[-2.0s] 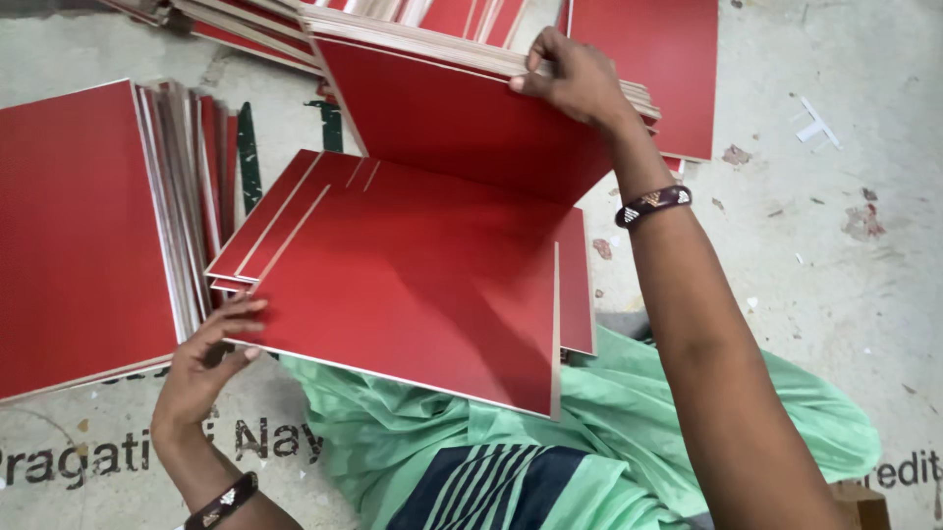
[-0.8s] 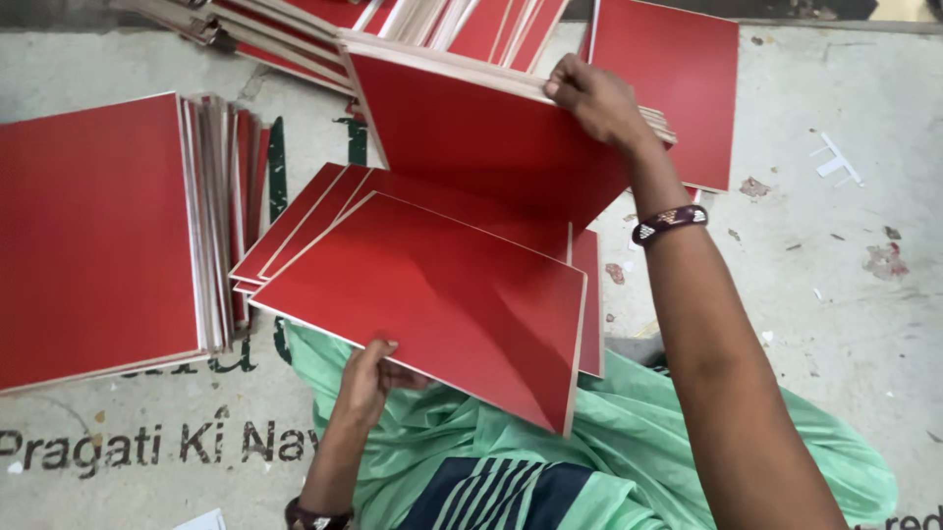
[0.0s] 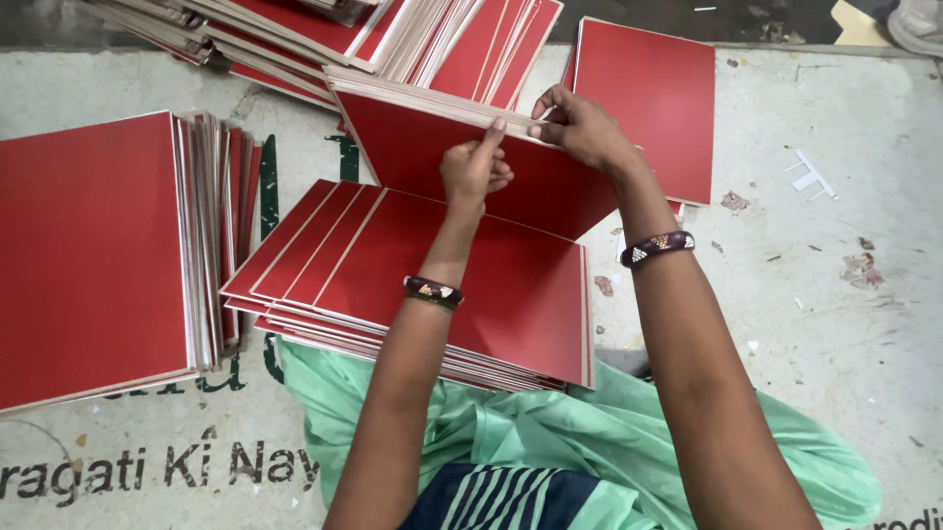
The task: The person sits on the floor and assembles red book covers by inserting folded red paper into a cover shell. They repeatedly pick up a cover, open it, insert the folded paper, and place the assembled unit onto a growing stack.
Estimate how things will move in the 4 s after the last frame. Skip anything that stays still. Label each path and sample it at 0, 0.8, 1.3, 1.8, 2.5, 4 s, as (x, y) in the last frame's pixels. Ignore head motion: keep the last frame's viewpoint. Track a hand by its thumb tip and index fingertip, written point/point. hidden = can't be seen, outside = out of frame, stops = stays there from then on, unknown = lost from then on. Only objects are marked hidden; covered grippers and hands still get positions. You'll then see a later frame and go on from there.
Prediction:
bundle of red boards: (486, 144) (476, 151) (482, 150) (486, 149) (491, 138) (502, 134)
red board sheet: (486, 162) (478, 171) (484, 167) (485, 167) (486, 176) (409, 272)
left hand: (500, 123)/(500, 155) (500, 140)/(506, 163) (479, 137)/(474, 153) (358, 123)/(340, 91) (346, 140)/(342, 128) (304, 305)/(262, 280)
right hand: (532, 130)/(540, 118) (529, 148)/(542, 124) (534, 141)/(548, 131) (535, 141)/(552, 128) (544, 144)/(558, 119) (546, 131)/(565, 98)

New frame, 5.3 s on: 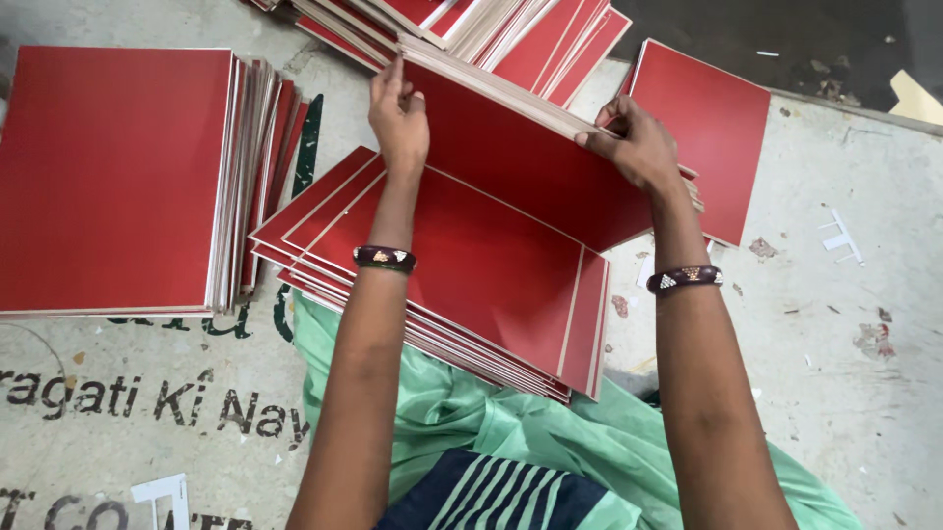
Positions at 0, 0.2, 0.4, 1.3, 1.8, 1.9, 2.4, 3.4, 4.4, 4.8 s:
red board sheet: (528, 159) (528, 157) (526, 160) (525, 182) (516, 208) (510, 213) (491, 244) (468, 265) stops
red board sheet: hidden hidden hidden hidden (539, 155) (540, 159) (539, 159) (525, 157) (521, 173) (518, 180)
left hand: (415, 95)/(402, 55) (416, 96)/(400, 56) (412, 93)/(394, 57) (390, 118)/(384, 105) (378, 149)/(367, 147) (373, 162)/(362, 158) (371, 208)/(360, 194) (382, 139)/(374, 114) (396, 83)/(392, 88) (379, 99)/(382, 94)
right hand: (580, 139)/(605, 128) (579, 140)/(604, 131) (575, 145)/(601, 136) (580, 144)/(609, 131) (585, 143)/(614, 131) (586, 144)/(615, 131) (585, 147)/(612, 136) (576, 138)/(599, 127) (570, 160)/(601, 138) (568, 157)/(599, 126)

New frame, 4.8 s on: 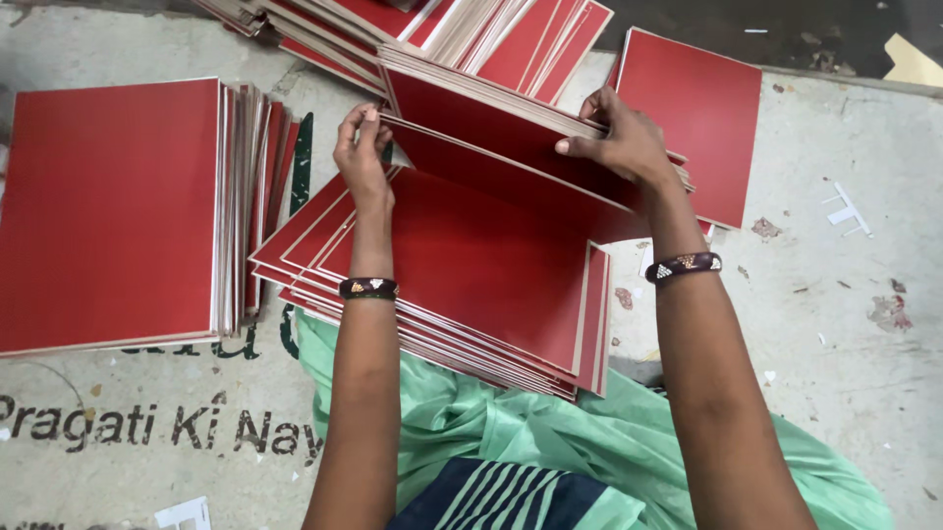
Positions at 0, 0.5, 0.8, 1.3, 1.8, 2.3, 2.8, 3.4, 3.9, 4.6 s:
bundle of red boards: (523, 127) (519, 134) (520, 135) (520, 143) (518, 142) (516, 141) (517, 142) (513, 145) (511, 133) (508, 141)
red board sheet: (513, 180) (510, 185) (510, 191) (469, 270) (475, 274) (475, 274) hidden hidden hidden hidden
red board sheet: hidden hidden hidden (513, 157) (512, 157) (500, 184) (452, 280) (464, 267) stops
red board sheet: hidden hidden hidden hidden hidden hidden (511, 155) (508, 162) (505, 173) (472, 243)
left hand: (369, 112)/(371, 106) (366, 120)/(370, 121) (369, 114)/(382, 92) (309, 256)/(322, 264) (300, 237)/(298, 227) (444, 148)/(460, 174) (356, 298)/(373, 337) (523, 139)/(516, 166) (511, 156)/(507, 168) (448, 278)/(453, 279)
right hand: (560, 153)/(589, 119) (559, 170)/(590, 125) (560, 171)/(593, 127) (563, 150)/(592, 117) (558, 139)/(589, 118) (553, 162)/(588, 124) (562, 134)/(588, 118) (556, 145)/(578, 143) (558, 136)/(582, 131) (552, 128)/(577, 118)

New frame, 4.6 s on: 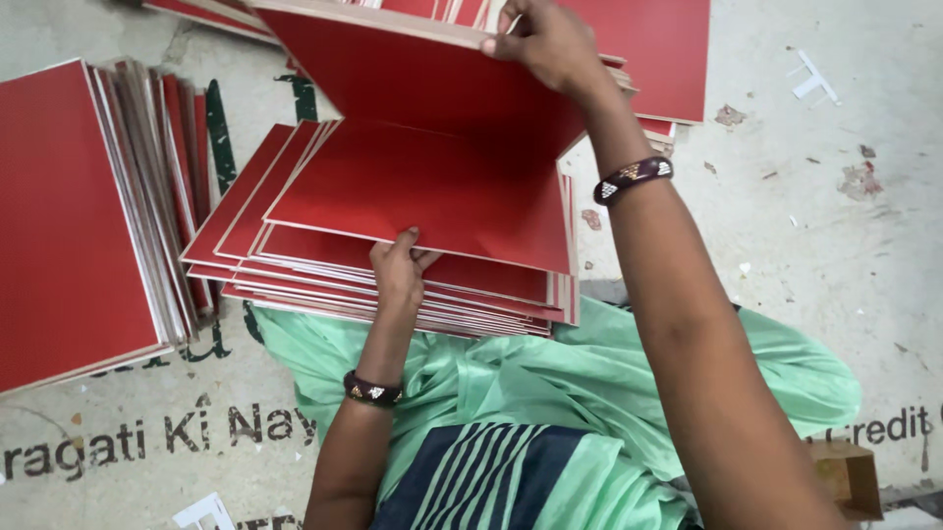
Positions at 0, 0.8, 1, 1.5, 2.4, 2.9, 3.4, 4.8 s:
red board sheet: (427, 191) (443, 214) (443, 214) (443, 214) (443, 214) hidden hidden hidden
red board sheet: (439, 85) (438, 88) (444, 91) (438, 96) (424, 148) (422, 234) (436, 211) (436, 211)
left hand: (413, 232)/(419, 232) (429, 251)/(430, 254) (441, 79)/(432, 39) (445, 45)/(438, 24) (453, 36)/(430, 14) (461, 34)/(432, 16) (448, 36)/(425, 19) (450, 39)/(426, 14)
right hand: (487, 46)/(512, 29) (485, 44)/(506, 30) (478, 45)/(501, 41) (616, 109)/(633, 86) (560, 178)/(552, 169) (575, 312)/(563, 304) (590, 126)/(616, 78) (579, 141)/(601, 98)

